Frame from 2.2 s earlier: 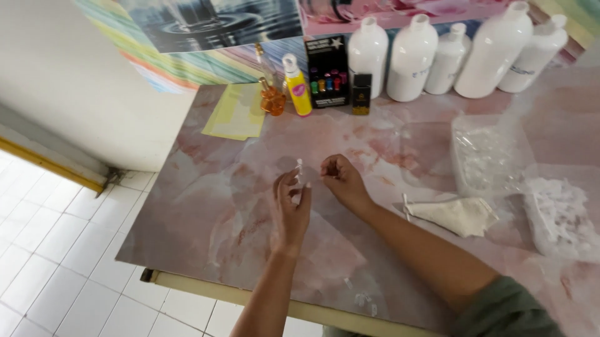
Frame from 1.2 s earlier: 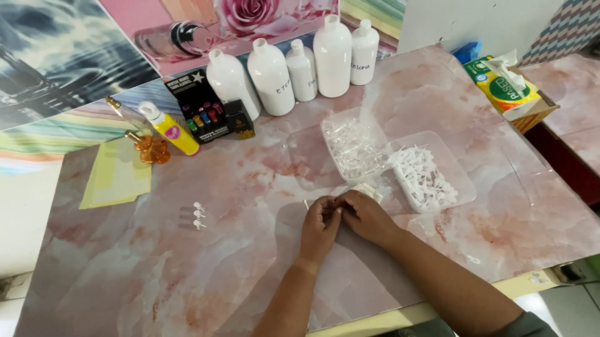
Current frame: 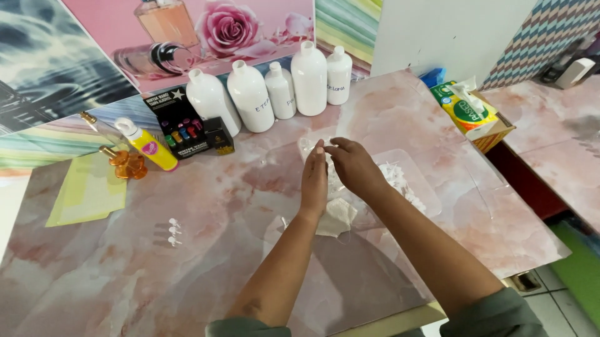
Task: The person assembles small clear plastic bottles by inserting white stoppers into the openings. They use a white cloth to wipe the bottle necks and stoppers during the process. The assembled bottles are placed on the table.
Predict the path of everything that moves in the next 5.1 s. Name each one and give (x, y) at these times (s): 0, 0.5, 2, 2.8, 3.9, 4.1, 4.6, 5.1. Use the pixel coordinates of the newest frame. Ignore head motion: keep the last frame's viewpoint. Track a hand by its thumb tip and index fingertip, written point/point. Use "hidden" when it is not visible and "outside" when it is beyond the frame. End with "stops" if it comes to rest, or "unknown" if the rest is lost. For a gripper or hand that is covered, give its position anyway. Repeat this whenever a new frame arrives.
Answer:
small clear vial: hidden (277, 205) (267, 220) (278, 216) (287, 226) stops
white cotton swab: (284, 223) (284, 223) (292, 206) (295, 212) (299, 222) (298, 221) stops
left hand: (320, 148)/(319, 139) (270, 206)/(270, 196) (271, 225)/(268, 209) (276, 220)/(280, 209) (294, 231)/(293, 217) (293, 230)/(291, 217) (295, 231)/(290, 217) (295, 236)/(290, 220)
right hand: (333, 156)/(324, 150) (289, 213)/(287, 189) (301, 205)/(296, 203) (313, 214)/(301, 199) (315, 216)/(308, 214) (313, 215)/(307, 213) (314, 215)/(307, 216) (308, 216)/(303, 212)

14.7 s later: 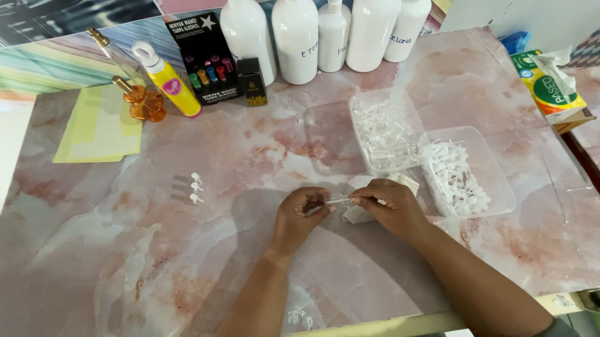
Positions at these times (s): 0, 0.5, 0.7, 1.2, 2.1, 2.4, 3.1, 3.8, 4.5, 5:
small clear vial: (334, 200) (335, 202) (334, 202) (337, 204) (333, 201) (333, 194) (333, 200) (315, 189) (316, 189) (311, 188)
white cotton swab: (344, 199) (344, 198) (344, 199) (347, 201) (345, 200) (344, 192) (343, 203) (342, 190) (346, 184) (329, 187)
left hand: (334, 207)/(330, 193) (337, 211)/(331, 196) (337, 212)/(331, 200) (338, 214)/(333, 202) (332, 207)/(330, 194) (327, 202)/(327, 193) (335, 205)/(333, 191) (317, 193)/(314, 180) (317, 195)/(308, 183) (316, 197)/(313, 180)
right hand: (355, 197)/(352, 196) (356, 195)/(355, 192) (355, 195)/(351, 197) (359, 200)/(357, 197) (356, 196)/(348, 199) (361, 197)/(353, 191) (360, 200)/(349, 197) (361, 190)/(351, 193) (358, 187)/(354, 182) (342, 188)/(341, 184)

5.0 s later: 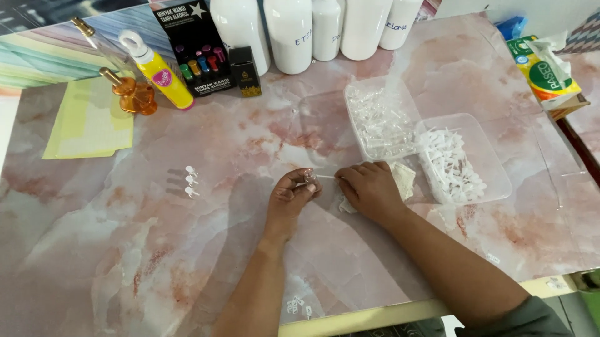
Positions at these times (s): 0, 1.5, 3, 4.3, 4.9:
small clear vial: (308, 179) (327, 192) (330, 188) (328, 197) (334, 191)
white cloth: (386, 184) (336, 192) (349, 201) (342, 207) (344, 197)
left hand: (314, 187)/(310, 171) (336, 205)/(324, 189) (336, 200)/(331, 183) (325, 187)/(340, 179) (341, 201)/(335, 181)
right hand: (340, 178)/(339, 174) (341, 200)/(335, 190) (347, 193)/(343, 183) (346, 201)/(339, 193) (348, 189)/(345, 180)

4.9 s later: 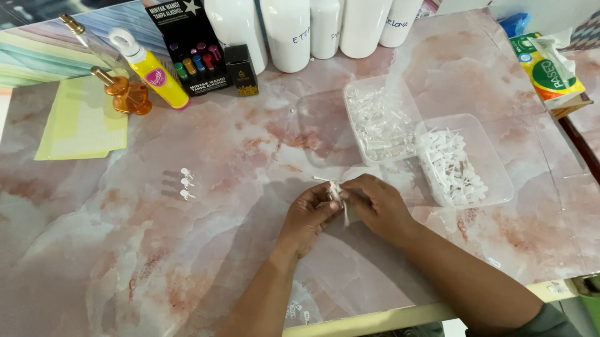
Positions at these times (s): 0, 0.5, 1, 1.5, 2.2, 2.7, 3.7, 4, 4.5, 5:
small clear vial: (332, 194) (335, 199) (331, 191) (334, 199) (346, 207) (344, 204) (324, 188) (323, 187) (354, 187) hidden
white cloth: (341, 201) (365, 221) (361, 203) (362, 215) (373, 223) (370, 218) (408, 193) stops
left hand: (338, 204)/(333, 184) (338, 205)/(332, 193) (331, 203)/(318, 173) (349, 216)/(334, 182) (350, 209)/(342, 192) (347, 210)/(342, 193) (323, 203)/(318, 172) (323, 204)/(316, 170) (361, 197)/(351, 168) (518, 144)/(475, 141)
right hand: (346, 192)/(343, 183) (345, 193)/(338, 202) (359, 178)/(345, 170) (353, 189)/(349, 193) (345, 192)/(342, 198) (345, 189)/(346, 198) (337, 201)/(332, 170) (335, 202)/(330, 171) (361, 203)/(354, 177) (456, 193)/(455, 184)

